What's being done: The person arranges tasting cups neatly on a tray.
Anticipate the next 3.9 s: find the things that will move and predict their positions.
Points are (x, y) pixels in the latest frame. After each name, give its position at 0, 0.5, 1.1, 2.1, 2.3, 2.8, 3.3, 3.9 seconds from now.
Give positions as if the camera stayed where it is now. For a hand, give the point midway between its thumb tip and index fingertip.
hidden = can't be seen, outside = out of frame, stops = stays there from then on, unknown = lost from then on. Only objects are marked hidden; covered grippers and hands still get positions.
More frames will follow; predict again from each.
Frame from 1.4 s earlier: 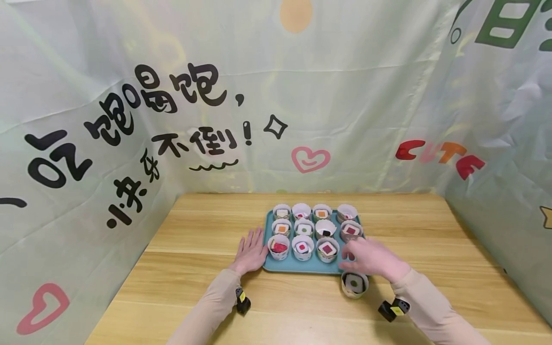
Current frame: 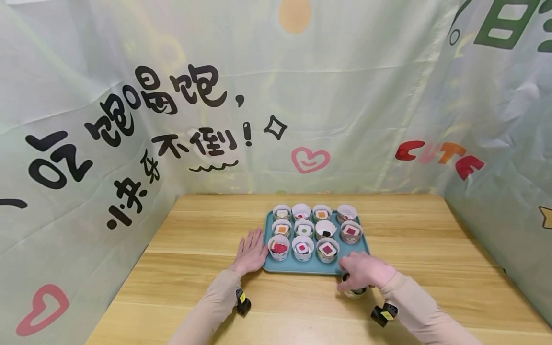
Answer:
paper tasting cup with green-centered sushi: (354, 285) (353, 284) (354, 284) (356, 274) (358, 269) (359, 260) (356, 256) (354, 251)
right hand: (348, 285) (352, 285) (351, 285) (356, 275) (358, 271) (358, 261) (354, 256) (353, 252)

